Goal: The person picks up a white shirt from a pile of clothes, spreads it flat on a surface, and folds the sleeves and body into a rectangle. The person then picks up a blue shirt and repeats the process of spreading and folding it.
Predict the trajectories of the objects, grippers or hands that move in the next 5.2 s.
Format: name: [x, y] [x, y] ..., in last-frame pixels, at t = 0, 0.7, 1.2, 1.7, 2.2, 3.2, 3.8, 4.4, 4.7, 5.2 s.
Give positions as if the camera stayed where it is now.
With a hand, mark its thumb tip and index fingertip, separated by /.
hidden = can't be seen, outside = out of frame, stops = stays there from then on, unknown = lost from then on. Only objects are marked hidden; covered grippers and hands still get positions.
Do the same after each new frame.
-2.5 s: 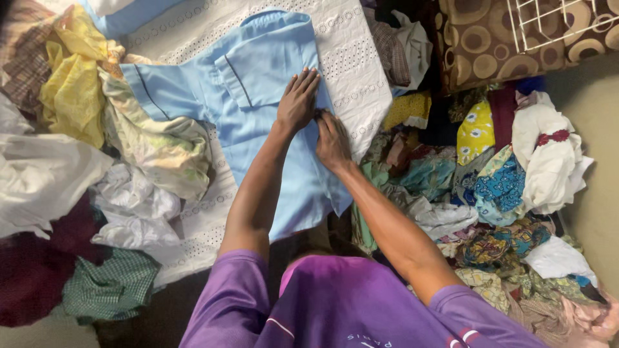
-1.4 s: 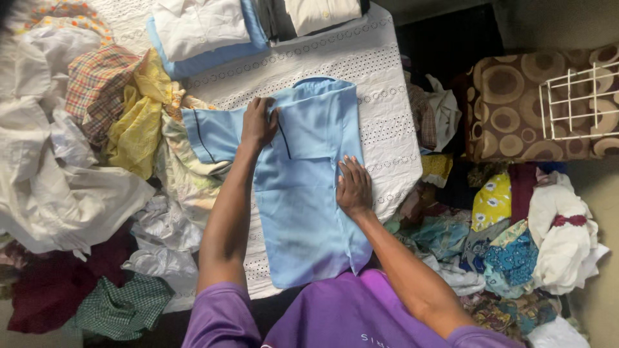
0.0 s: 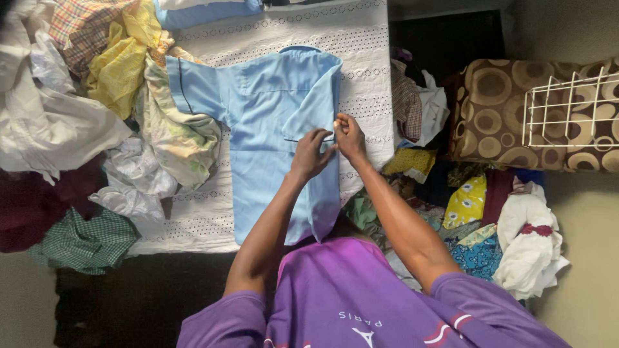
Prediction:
light blue short-sleeved shirt: [283, 145] [284, 138] [278, 140] [278, 141] [270, 145] [264, 147] [281, 149] [306, 147] [304, 139] [305, 132]
left hand: [334, 148]/[329, 133] [292, 140]/[284, 139] [323, 139]/[309, 117] [304, 121]/[283, 102] [183, 87]/[153, 74] [180, 85]/[175, 76] [250, 62]/[247, 68] [337, 83]/[330, 80] [328, 92]/[326, 85] [281, 168]/[279, 166]
right hand: [336, 125]/[340, 117] [339, 76]/[343, 71] [315, 98]/[327, 70] [312, 100]/[319, 71] [238, 154]/[241, 151] [222, 163]/[234, 167] [258, 166]/[268, 171] [302, 162]/[306, 163] [302, 156]/[305, 157] [299, 148]/[302, 148]

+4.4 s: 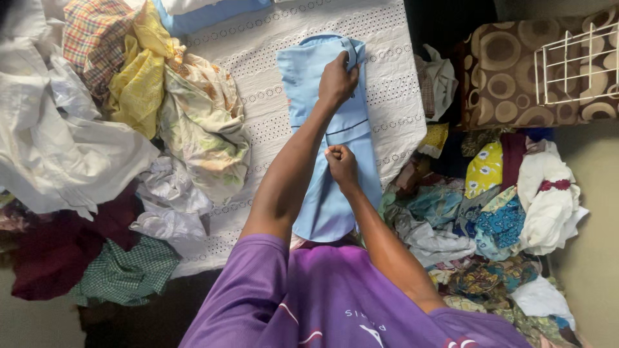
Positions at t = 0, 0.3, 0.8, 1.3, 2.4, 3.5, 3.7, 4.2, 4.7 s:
light blue short-sleeved shirt: [331, 137] [327, 130] [327, 122] [332, 133] [324, 130] [329, 126] [328, 124] [329, 125] [321, 132]
left hand: [357, 66]/[348, 64] [349, 77]/[344, 70] [310, 163]/[306, 161] [309, 218]/[296, 205] [308, 213]/[302, 212] [310, 216]/[308, 224] [304, 205]/[297, 205] [313, 196]/[309, 184] [305, 174]/[304, 153]
right hand: [327, 153]/[330, 153] [326, 147]/[328, 147] [321, 139]/[323, 139] [323, 143]/[326, 143] [325, 213]/[326, 214] [299, 169]/[295, 142] [306, 176]/[300, 156] [312, 155]/[300, 141] [328, 130]/[328, 114]

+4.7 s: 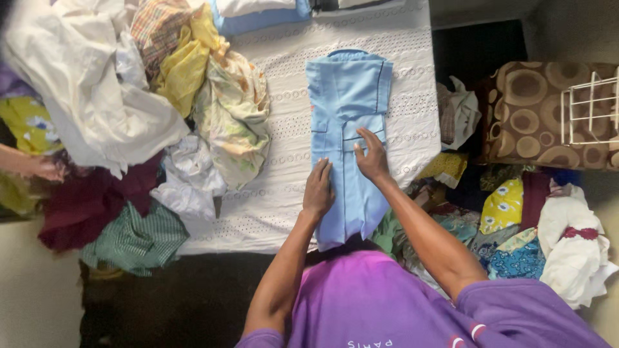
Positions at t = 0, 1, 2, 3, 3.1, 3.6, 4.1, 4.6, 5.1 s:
left hand: [327, 183]/[329, 163] [339, 86]/[322, 67] [316, 75]/[316, 87] [313, 77]/[314, 81] [313, 76]/[313, 79] [338, 99]/[325, 77] [334, 108]/[319, 86] [298, 158]/[293, 154] [312, 198]/[308, 197]
right hand: [356, 144]/[358, 129] [386, 77]/[392, 75] [338, 138]/[329, 129] [358, 123]/[360, 129] [357, 123]/[360, 129] [339, 134]/[345, 111] [350, 124]/[357, 101] [384, 141]/[388, 133] [384, 181]/[386, 185]

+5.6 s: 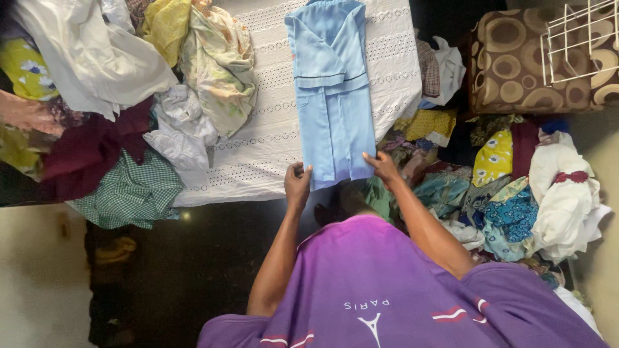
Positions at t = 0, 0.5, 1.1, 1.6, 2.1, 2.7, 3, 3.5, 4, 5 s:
light blue short-sleeved shirt: [332, 92] [331, 90] [334, 73] [333, 74] [327, 68] [326, 71] [326, 87] [329, 80] [326, 84] [316, 82]
left hand: [310, 167]/[304, 164] [312, 168]/[309, 164] [302, 101]/[310, 100] [308, 100]/[299, 96] [303, 114]/[297, 108] [300, 130]/[298, 134] [304, 144]/[302, 145] [292, 85]/[294, 82] [291, 73]/[282, 71] [296, 83]/[275, 75]
right hand: [364, 154]/[364, 156] [364, 158]/[362, 159] [381, 95]/[372, 95] [368, 95]/[365, 98] [367, 104]/[378, 98] [362, 124]/[368, 128] [374, 129]/[374, 129] [379, 66]/[372, 64] [351, 59]/[355, 52] [326, 78]/[336, 50]

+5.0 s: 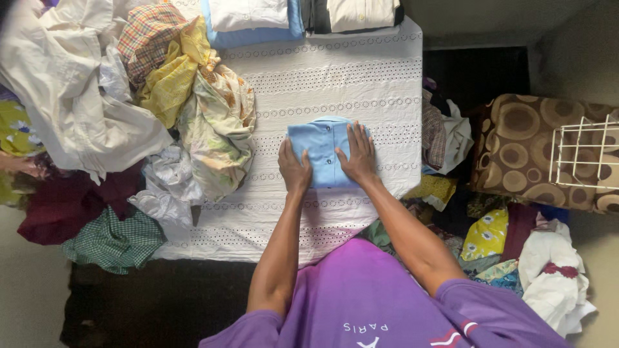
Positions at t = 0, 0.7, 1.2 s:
light blue short-sleeved shirt: [327, 153] [332, 158] [331, 173]
left hand: [306, 151]/[286, 138] [320, 166]/[316, 158] [370, 196]/[363, 171]
right hand: [337, 150]/[351, 124] [334, 169]/[339, 157] [379, 169]/[358, 164]

